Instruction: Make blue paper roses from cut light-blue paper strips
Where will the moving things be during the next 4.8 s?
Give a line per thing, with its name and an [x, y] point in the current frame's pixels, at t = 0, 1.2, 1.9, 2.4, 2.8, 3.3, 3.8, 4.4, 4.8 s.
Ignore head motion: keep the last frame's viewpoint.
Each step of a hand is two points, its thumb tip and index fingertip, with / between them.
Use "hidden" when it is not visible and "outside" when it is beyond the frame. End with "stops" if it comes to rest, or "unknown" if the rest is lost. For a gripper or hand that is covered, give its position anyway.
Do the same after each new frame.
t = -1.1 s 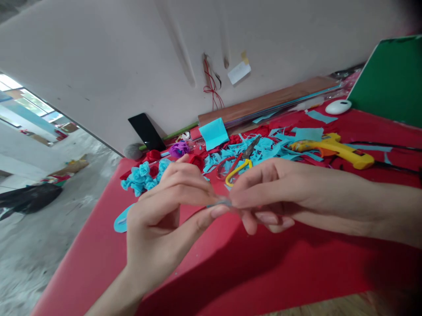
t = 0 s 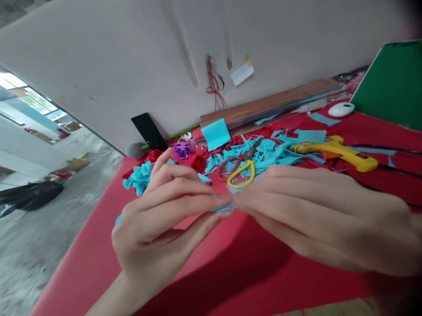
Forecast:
rolled light-blue paper piece: [226, 208] [237, 214] [240, 223] [229, 220] [227, 211] [225, 196] [232, 202] [240, 214] [238, 215]
left hand: [225, 210]/[237, 208] [222, 211]/[237, 217] [240, 221]/[232, 229] [221, 214]/[235, 216] [227, 212]/[240, 211] [223, 198]/[224, 204] [228, 209]/[234, 212] [228, 216]/[243, 219] [232, 220]/[240, 221]
right hand: [254, 215]/[229, 223] [241, 212]/[265, 246] [247, 212]/[251, 239] [247, 208]/[244, 226] [258, 202]/[257, 225] [250, 196]/[244, 203] [242, 201]/[240, 213] [241, 214]/[260, 240] [243, 217]/[255, 235]

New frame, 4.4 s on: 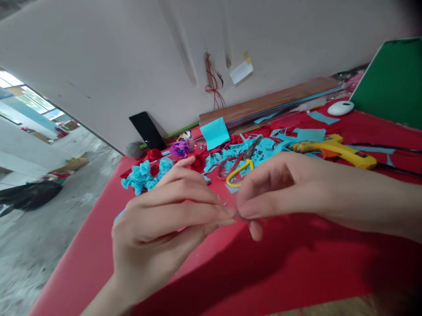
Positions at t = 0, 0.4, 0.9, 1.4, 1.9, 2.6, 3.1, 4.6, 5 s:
rolled light-blue paper piece: [237, 214] [235, 215] [228, 215] [225, 219] [227, 209] [222, 208] [216, 205] [223, 218] [224, 191]
left hand: [224, 217]/[240, 220] [229, 221]/[236, 222] [229, 224]/[239, 214] [234, 223]/[245, 214] [235, 212]/[248, 210] [230, 211]/[242, 210] [220, 202]/[230, 206] [233, 207]/[231, 191] [221, 197]/[223, 205]
right hand: [238, 215]/[258, 240] [240, 217]/[252, 235] [236, 215]/[254, 235] [234, 214]/[241, 236] [251, 192]/[245, 205] [279, 189]/[257, 231] [252, 196]/[242, 203] [232, 212]/[238, 237] [239, 191]/[234, 208]

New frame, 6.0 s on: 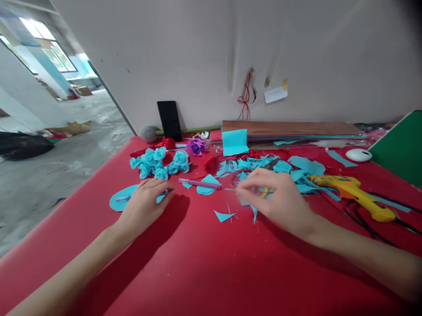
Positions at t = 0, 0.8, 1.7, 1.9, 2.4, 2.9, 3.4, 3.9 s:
left hand: [175, 191]/[175, 194] [186, 184]/[185, 182] [188, 184]/[187, 182] [188, 184]/[187, 183] [189, 184]/[187, 183] [189, 181]/[185, 181] [189, 182]/[187, 183] [187, 183]/[189, 185]
right hand: [242, 189]/[239, 198] [201, 191]/[203, 184] [203, 193]/[205, 187] stops

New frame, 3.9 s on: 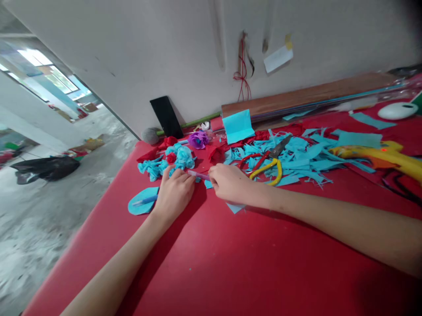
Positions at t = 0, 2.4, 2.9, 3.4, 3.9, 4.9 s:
rolled light-blue paper piece: hidden hidden hidden [201, 170] [265, 148] hidden
light-blue paper petal: hidden hidden [177, 185] [178, 172] [230, 148] hidden
left hand: [193, 180]/[195, 181] [196, 178]/[197, 172] [190, 181]/[190, 176] [182, 172]/[182, 173] [228, 154]/[219, 158] unknown

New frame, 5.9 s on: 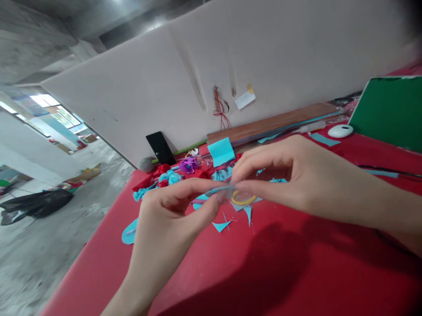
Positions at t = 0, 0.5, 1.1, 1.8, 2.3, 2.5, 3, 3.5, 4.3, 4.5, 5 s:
light-blue paper petal: [222, 190] [223, 190] [224, 189] [227, 185] [225, 190] [224, 192] [222, 190] [221, 188] [223, 182] stops
left hand: [223, 193]/[231, 191] [223, 195]/[232, 191] [225, 193]/[235, 187] [208, 183]/[215, 183] [216, 197]/[235, 188] [217, 194]/[236, 189] [221, 194]/[230, 192] [225, 190]/[223, 199] [220, 187]/[229, 189] [218, 188]/[228, 187] [218, 186]/[226, 184]
right hand: [238, 187]/[236, 201] [242, 188]/[239, 202] [243, 189]/[238, 202] [245, 181]/[239, 194] [240, 189]/[238, 201] [238, 189]/[235, 202] [235, 191]/[234, 204] [234, 194]/[233, 200] [235, 184]/[236, 198] [234, 185]/[238, 198] [234, 189]/[237, 197]

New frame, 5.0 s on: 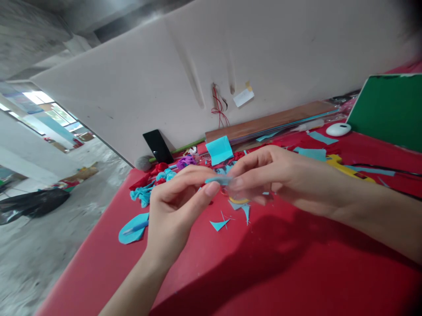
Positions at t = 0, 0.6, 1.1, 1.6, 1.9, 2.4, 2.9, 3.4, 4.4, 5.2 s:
left hand: [215, 185]/[223, 183] [212, 184]/[217, 187] [212, 181]/[214, 190] [215, 179]/[217, 188] [191, 168]/[199, 172] [217, 184]/[220, 191] [214, 180]/[217, 195] [212, 176]/[211, 187] [209, 176]/[209, 186] [215, 176]/[223, 186]
right hand: [231, 188]/[234, 197] [226, 193]/[224, 197] [225, 185]/[226, 197] [227, 182]/[238, 199] [224, 188]/[243, 212] [222, 191]/[242, 220] [227, 189]/[235, 207] [234, 186]/[229, 192] [231, 190]/[228, 196] [224, 181]/[231, 203]

